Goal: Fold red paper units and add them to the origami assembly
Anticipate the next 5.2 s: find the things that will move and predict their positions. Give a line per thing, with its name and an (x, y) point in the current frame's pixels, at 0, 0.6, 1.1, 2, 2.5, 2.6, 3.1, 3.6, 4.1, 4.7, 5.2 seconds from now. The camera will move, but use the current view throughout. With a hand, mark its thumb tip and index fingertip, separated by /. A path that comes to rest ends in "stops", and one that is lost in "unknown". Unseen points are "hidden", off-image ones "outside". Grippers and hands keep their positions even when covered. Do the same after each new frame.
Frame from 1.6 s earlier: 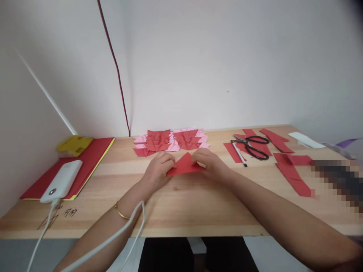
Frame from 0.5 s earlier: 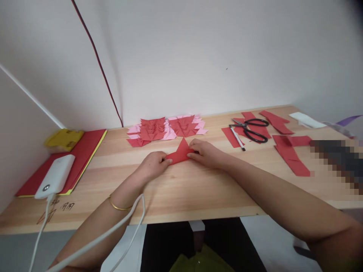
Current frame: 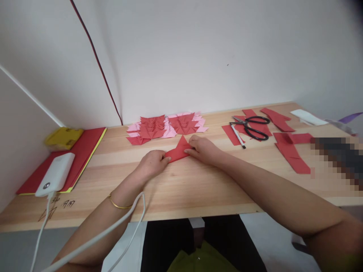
left hand: (171, 157)/(165, 165) (170, 158)/(166, 164) (170, 159)/(165, 165) (170, 159)/(164, 164) (170, 160)/(185, 152) (171, 161)/(186, 154) (175, 164)/(183, 162) (171, 165)/(180, 166) (172, 166)/(179, 167) (181, 171)/(184, 170) (176, 177)/(176, 181)
right hand: (186, 151)/(191, 152) (188, 148)/(196, 153) (190, 152)/(195, 154) (190, 153)/(195, 153) (190, 153)/(195, 154) (190, 153)/(195, 154) (190, 153)/(195, 154) (192, 153)/(187, 146) (190, 156)/(189, 147) (189, 154)/(191, 149) (188, 156)/(190, 150)

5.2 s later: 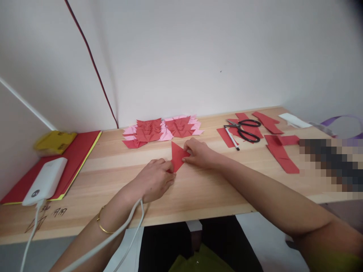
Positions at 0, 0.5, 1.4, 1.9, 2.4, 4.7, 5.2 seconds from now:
black-handled scissors: (242, 128) (242, 128) (242, 128) (242, 128) (242, 128) (247, 126) (218, 120)
right hand: (185, 158)/(187, 153) (180, 167)/(183, 154) (194, 150)/(194, 147) (186, 156)/(190, 150) (186, 156)/(190, 152) (238, 129)/(244, 131) (219, 130)/(214, 121)

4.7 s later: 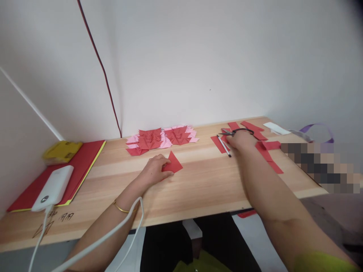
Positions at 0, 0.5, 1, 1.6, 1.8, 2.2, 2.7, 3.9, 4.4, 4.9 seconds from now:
red folded paper triangle: (172, 164) (173, 164) (173, 168) (173, 168) (173, 168) (171, 168) (168, 169) (168, 171) stops
black-handled scissors: (235, 134) (209, 129) (192, 154) (191, 158) (190, 161) (187, 163) (184, 164) (182, 167) (180, 167) (179, 168)
left hand: (172, 173)/(172, 164) (173, 174)/(172, 163) (171, 168)/(172, 164) (167, 166)/(172, 164) (167, 166)/(173, 161) (167, 167)/(177, 167) (167, 169)/(174, 165) (168, 170)/(174, 165) (165, 174)/(173, 168) (165, 174)/(173, 168)
right hand: (229, 136)/(234, 138) (211, 138)/(206, 130) (198, 159)/(193, 157) (197, 162)/(191, 162) (198, 165)/(191, 166) (196, 166)/(188, 168) (193, 169)/(183, 169) (190, 172)/(182, 173) (187, 172)/(179, 173) (186, 175)/(178, 176)

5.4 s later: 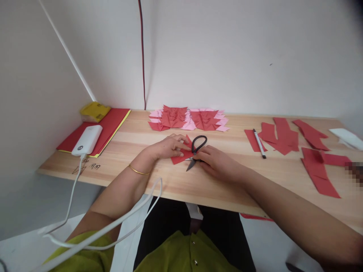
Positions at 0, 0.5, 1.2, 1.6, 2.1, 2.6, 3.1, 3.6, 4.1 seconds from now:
black-handled scissors: (196, 154) (197, 156) (194, 157) (193, 158) (192, 170) (202, 174) stops
red paper offcut strip: hidden hidden hidden hidden hidden (193, 145) (193, 145) (265, 120) (266, 125)
left hand: (183, 155)/(192, 151) (178, 157)/(191, 151) (178, 156)/(192, 152) (179, 157)/(185, 152) (180, 157)/(187, 151) (185, 153)/(188, 146) (184, 144)/(190, 144) (187, 153)/(191, 140) (185, 154)/(187, 140)
right hand: (203, 163)/(193, 161) (204, 164)/(195, 162) (200, 165)/(190, 163) (199, 167)/(189, 165) (202, 178)/(191, 179) (204, 156)/(204, 156) (204, 145)/(204, 148) (281, 121)/(280, 120) (206, 157)/(199, 155)

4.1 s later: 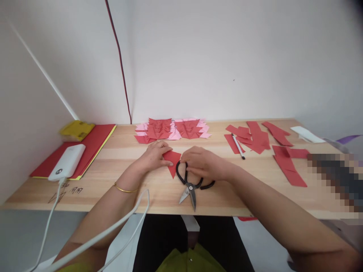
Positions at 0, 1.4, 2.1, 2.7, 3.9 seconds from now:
red folded paper triangle: (172, 161) (172, 158) (177, 158) (186, 151) (183, 148)
black-handled scissors: (192, 183) (237, 159) stops
left hand: (173, 165)/(174, 151) (173, 159)/(170, 153) (176, 149)/(173, 153) (175, 149)/(171, 149) (183, 159)/(181, 162)
right hand: (191, 166)/(185, 164) (207, 154)/(206, 154) (193, 159)/(194, 162) (192, 152)/(196, 156) (187, 157)/(192, 163)

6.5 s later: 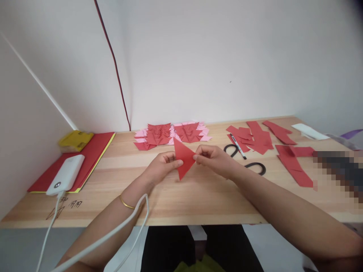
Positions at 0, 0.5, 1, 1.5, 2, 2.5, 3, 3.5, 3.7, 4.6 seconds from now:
red folded paper triangle: (184, 157) (185, 170) (189, 169) (181, 150) (182, 167) (181, 167) (182, 169) (182, 171) (184, 171) (184, 167)
left hand: (183, 162)/(184, 160) (179, 156)/(176, 158) (168, 148)/(169, 144) (179, 157)/(180, 158) (179, 156)/(179, 156) (171, 150)/(169, 152) (180, 158)/(178, 153) (180, 158)/(178, 159) (180, 159)/(179, 159) (178, 155)/(175, 157)
right hand: (194, 158)/(199, 163) (190, 163)/(195, 167) (192, 158)/(196, 165) (196, 147)/(197, 158) (191, 162)/(197, 167) (191, 162)/(198, 168) (191, 164)/(197, 169) (191, 166)/(197, 171) (192, 166)/(195, 168) (195, 159)/(194, 159)

